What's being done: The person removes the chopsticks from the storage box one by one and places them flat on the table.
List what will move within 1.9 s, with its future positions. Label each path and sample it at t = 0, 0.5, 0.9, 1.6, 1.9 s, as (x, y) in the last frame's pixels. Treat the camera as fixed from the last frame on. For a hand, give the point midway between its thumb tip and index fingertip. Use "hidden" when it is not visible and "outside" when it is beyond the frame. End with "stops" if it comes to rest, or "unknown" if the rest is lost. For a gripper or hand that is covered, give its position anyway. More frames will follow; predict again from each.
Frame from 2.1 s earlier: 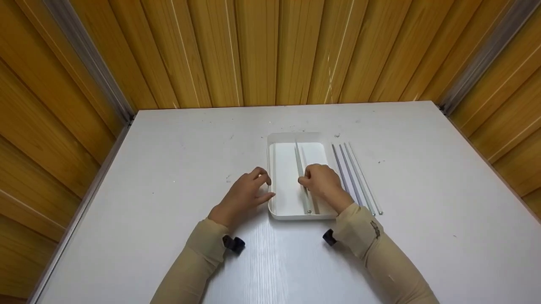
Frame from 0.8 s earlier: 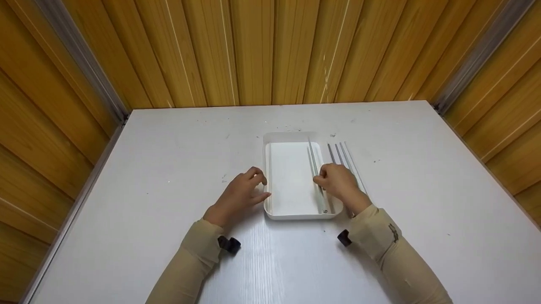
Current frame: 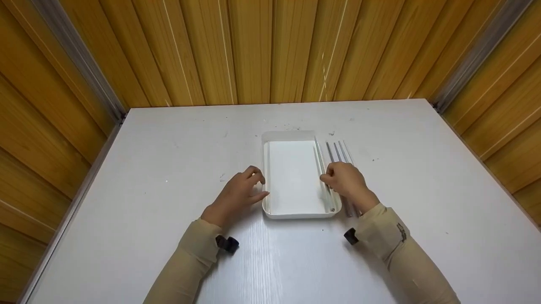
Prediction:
pale green chopstick: (324, 174) (330, 173) (334, 173) (346, 173) (349, 173)
right hand: (332, 182) (339, 182) (343, 182) (355, 183) (357, 182)

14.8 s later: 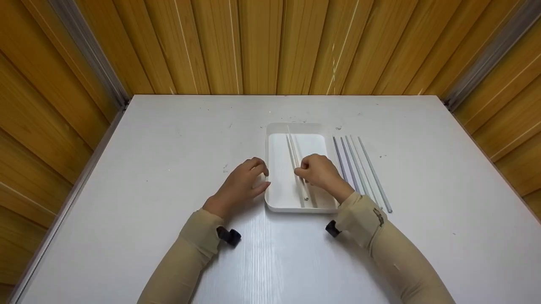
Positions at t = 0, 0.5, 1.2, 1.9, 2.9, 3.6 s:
cream white chopstick: (298, 164) (306, 165) (318, 164) (331, 164) (346, 167) (358, 170)
right hand: (306, 177) (315, 178) (328, 177) (342, 178) (357, 179) (370, 183)

